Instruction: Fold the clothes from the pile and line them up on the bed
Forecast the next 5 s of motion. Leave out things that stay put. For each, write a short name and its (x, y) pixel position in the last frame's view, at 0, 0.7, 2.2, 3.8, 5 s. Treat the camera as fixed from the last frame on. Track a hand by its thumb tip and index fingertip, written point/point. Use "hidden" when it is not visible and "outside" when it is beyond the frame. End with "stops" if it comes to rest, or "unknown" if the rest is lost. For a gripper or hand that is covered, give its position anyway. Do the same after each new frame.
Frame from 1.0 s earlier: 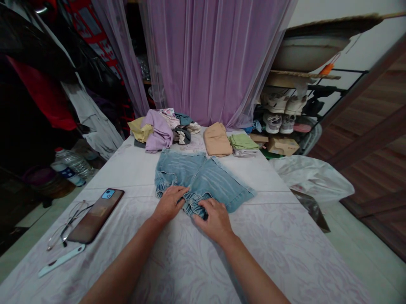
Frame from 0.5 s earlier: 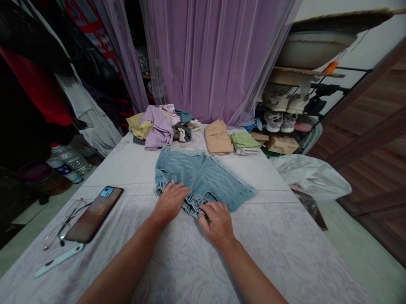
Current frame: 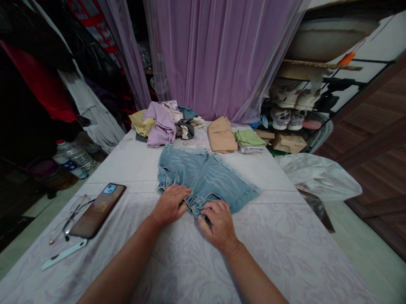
left hand: (184, 202)/(192, 198) (160, 191)/(164, 180) (159, 193)/(166, 181) (183, 190)/(179, 192) (188, 160)/(182, 155)
right hand: (200, 216)/(200, 216) (200, 216)/(200, 211) (208, 217)/(201, 207) (238, 199)/(223, 197) (207, 177)/(209, 169)

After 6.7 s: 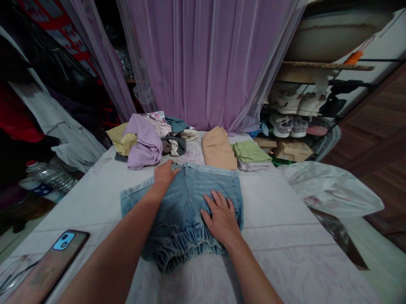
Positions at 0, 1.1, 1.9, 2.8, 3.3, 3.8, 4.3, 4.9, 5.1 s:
left hand: (179, 168)/(173, 163) (183, 178)/(182, 170) (135, 189)/(132, 189) (166, 204)/(166, 190) (180, 185)/(183, 181) (189, 185)/(188, 174) (190, 185)/(187, 171) (188, 168)/(185, 165) (190, 171)/(191, 166)

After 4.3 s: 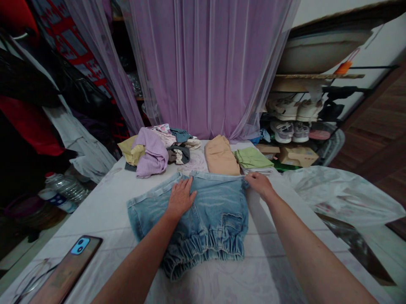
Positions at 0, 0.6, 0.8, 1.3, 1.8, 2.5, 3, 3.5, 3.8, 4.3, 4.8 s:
blue denim shorts: (195, 218) (193, 219) (192, 219) (192, 219) (192, 207) (192, 212) (193, 212) (169, 223) (167, 216) (161, 220) (162, 222)
left hand: (194, 192)/(191, 178) (192, 176)/(189, 173) (194, 178)/(195, 174) (196, 176)/(196, 166) (206, 228)/(206, 210) (197, 241)/(201, 228) (198, 242)/(202, 227) (145, 204)/(163, 196) (142, 202)/(160, 198) (140, 207)/(131, 198) (139, 210)/(127, 200)
right hand: (242, 180)/(242, 183) (238, 180)/(239, 184) (238, 182)/(241, 185) (244, 183)/(246, 179) (243, 186)/(247, 183) (237, 215)/(241, 218) (243, 215)/(240, 211) (174, 218)/(171, 205) (158, 245)/(156, 227) (153, 256)/(155, 234) (167, 261)/(164, 256)

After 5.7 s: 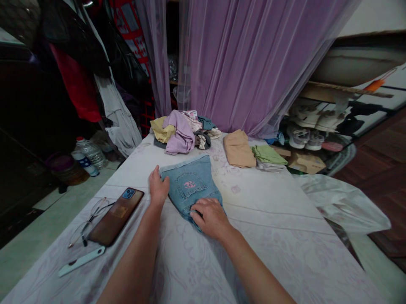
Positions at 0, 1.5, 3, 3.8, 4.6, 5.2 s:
blue denim shorts: (191, 187) (197, 194) (198, 194) (197, 195) (196, 191) (196, 191)
left hand: (166, 175)/(158, 165) (193, 187)/(190, 177) (194, 187)/(190, 177) (183, 182)/(176, 172) (183, 186)/(185, 180) (192, 227)/(199, 202)
right hand: (192, 213)/(191, 214) (204, 154)/(206, 157) (207, 159)/(209, 162) (196, 169)/(197, 160) (215, 195)/(215, 188) (220, 218)/(215, 193)

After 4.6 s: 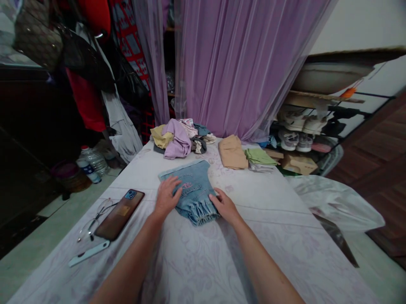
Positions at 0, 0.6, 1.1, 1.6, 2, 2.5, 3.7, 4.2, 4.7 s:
blue denim shorts: (192, 192) (191, 191) (193, 190) (196, 192) (189, 191) (189, 189) (196, 178) (208, 182) (233, 193)
left hand: (180, 187)/(182, 182) (188, 225)/(195, 202) (189, 212)/(194, 200) (194, 206)/(197, 198) (184, 188)/(173, 181) (179, 189)/(169, 180) (194, 177)/(190, 178) (213, 174)/(210, 174) (237, 190)/(235, 188)
right hand: (209, 195)/(210, 189) (213, 215)/(209, 193) (214, 207)/(206, 190) (212, 201)/(209, 194) (202, 178)/(203, 180) (201, 179)/(201, 180) (229, 190)/(225, 190) (226, 177)/(221, 172) (237, 185)/(227, 188)

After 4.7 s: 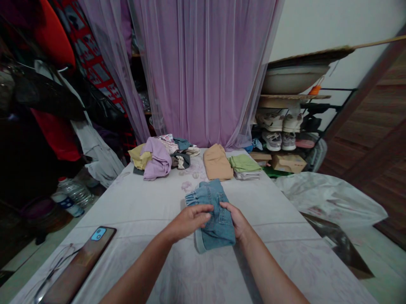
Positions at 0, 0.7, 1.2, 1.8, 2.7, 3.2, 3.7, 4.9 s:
blue denim shorts: (213, 215) (215, 152) (216, 162) stops
lavender garment: (157, 159) (157, 159) (157, 159) (157, 159) (157, 159) (157, 159) (157, 155) (203, 198)
left hand: (212, 214)/(215, 209) (177, 203)/(176, 203) (177, 206)/(176, 207) (178, 206)/(177, 207) (177, 205)/(178, 204) (169, 187)/(167, 180) (166, 173)/(169, 174) (190, 179)/(191, 188)
right hand: (219, 203)/(209, 208) (221, 148)/(216, 152) (224, 159)/(224, 152) (210, 161)/(213, 157) (210, 208)/(208, 203) (217, 200)/(216, 199) (215, 200)/(212, 200) (244, 192)/(228, 188)

